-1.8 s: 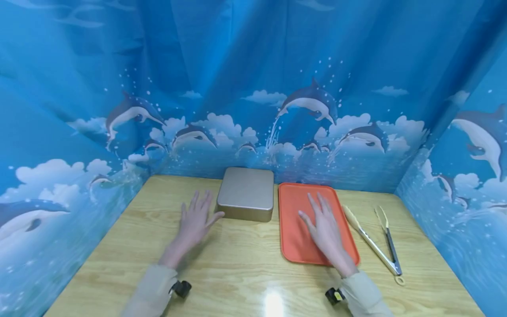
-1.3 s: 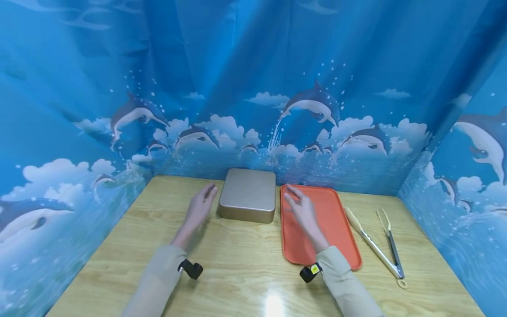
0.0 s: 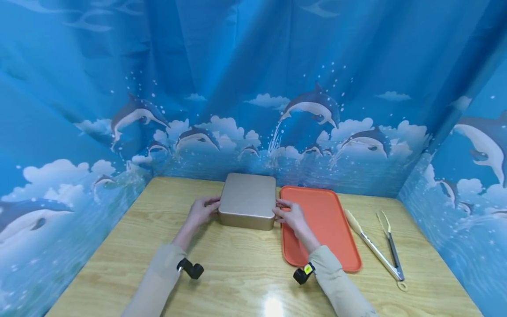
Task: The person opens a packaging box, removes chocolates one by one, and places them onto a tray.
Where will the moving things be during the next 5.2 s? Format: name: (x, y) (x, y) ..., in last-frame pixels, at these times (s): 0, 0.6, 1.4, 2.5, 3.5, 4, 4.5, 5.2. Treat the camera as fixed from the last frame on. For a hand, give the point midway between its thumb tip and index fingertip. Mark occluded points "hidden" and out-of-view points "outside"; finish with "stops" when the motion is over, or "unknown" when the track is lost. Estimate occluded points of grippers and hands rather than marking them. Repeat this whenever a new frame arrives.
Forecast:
square gold tin box with compartments: (246, 221) (246, 231) (248, 243) (248, 261) stops
square metal tin lid: (248, 195) (248, 203) (250, 213) (251, 227) (251, 227) (251, 225) (253, 221) (255, 212)
left hand: (219, 200) (217, 209) (217, 220) (216, 233) (220, 226) (218, 222) (216, 218) (221, 208)
right hand: (275, 205) (275, 213) (278, 225) (282, 240) (281, 233) (281, 231) (287, 226) (289, 224)

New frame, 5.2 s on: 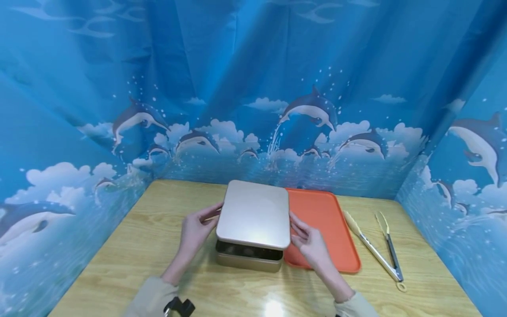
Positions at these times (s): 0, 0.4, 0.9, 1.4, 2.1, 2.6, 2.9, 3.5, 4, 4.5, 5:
square metal tin lid: (255, 213) (257, 208) (261, 202) (263, 194) (257, 210) (257, 216) (251, 216) (221, 214) (194, 215) (172, 222) (164, 231)
left hand: (221, 210) (222, 205) (222, 198) (225, 191) (225, 201) (225, 210) (220, 211) (190, 209) (162, 211) (141, 217) (135, 226)
right hand: (288, 225) (290, 213) (296, 203) (296, 199) (289, 208) (287, 215) (283, 215) (251, 215) (223, 218) (199, 227) (191, 239)

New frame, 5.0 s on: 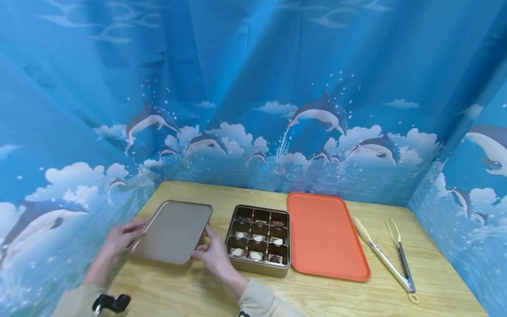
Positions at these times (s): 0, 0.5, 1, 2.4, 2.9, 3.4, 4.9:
square metal tin lid: (173, 232) (176, 239) (183, 236) (188, 235) stops
metal tongs with cream tips: (394, 261) (394, 261) (394, 261) (394, 261) (394, 261) (394, 261) (374, 230)
left hand: (145, 226) (149, 230) (155, 230) (205, 200) (232, 210) (238, 219) (238, 220)
right hand: (198, 240) (197, 250) (199, 249) (272, 199) (334, 204) (378, 223) (371, 216)

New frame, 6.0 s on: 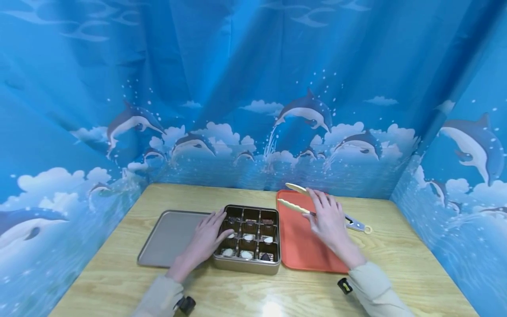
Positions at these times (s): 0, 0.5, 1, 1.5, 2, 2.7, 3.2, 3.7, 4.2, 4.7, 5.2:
metal tongs with cream tips: (325, 213) (305, 204) (286, 194) (265, 189) (255, 189) (247, 193) (256, 196) (263, 196) (295, 183) (317, 185) (320, 193)
oval dark chocolate: (234, 219) (234, 219) (234, 219) (234, 219) hidden hidden hidden (232, 210) (258, 185) (285, 187) (290, 199)
right hand: (304, 201) (281, 199) (265, 195) (245, 197) (239, 205) (232, 211) (239, 209) (245, 204) (273, 183) (296, 188) (301, 196)

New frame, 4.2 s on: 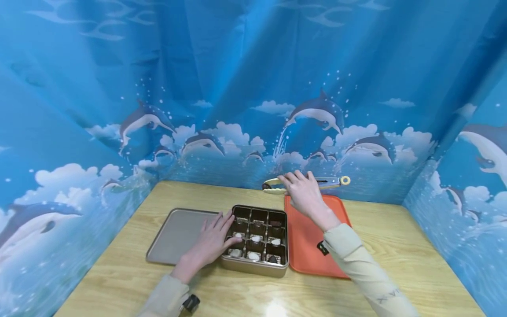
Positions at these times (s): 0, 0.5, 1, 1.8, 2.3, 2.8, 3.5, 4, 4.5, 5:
metal tongs with cream tips: (306, 185) (327, 187) (331, 196) (335, 195) (314, 192) (287, 189) (269, 191) (277, 194) (269, 191) (273, 194)
oval dark chocolate: (267, 186) (294, 188) (299, 201) stops
right hand: (282, 184) (305, 190) (310, 198) (309, 192) (288, 194) (268, 200) (260, 207) stops

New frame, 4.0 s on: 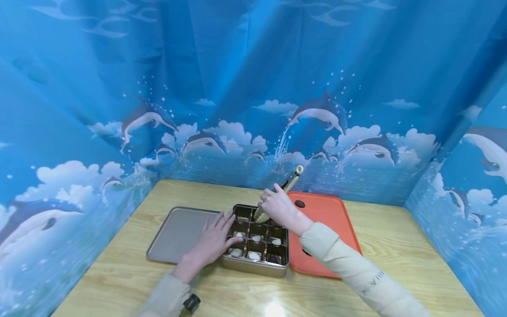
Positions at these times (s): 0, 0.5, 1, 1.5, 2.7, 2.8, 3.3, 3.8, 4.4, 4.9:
metal tongs with cream tips: (279, 194) (271, 191) (275, 194) (295, 195) (353, 196) (353, 196) (354, 199) (347, 198) (322, 196) (301, 199)
heart-shaped dark chocolate: hidden hidden hidden (262, 212) (316, 202) (316, 202) stops
right hand: (265, 208) (262, 207) (264, 207) (275, 201) (330, 197) (330, 198) (331, 198) (322, 196) (297, 202) (284, 210)

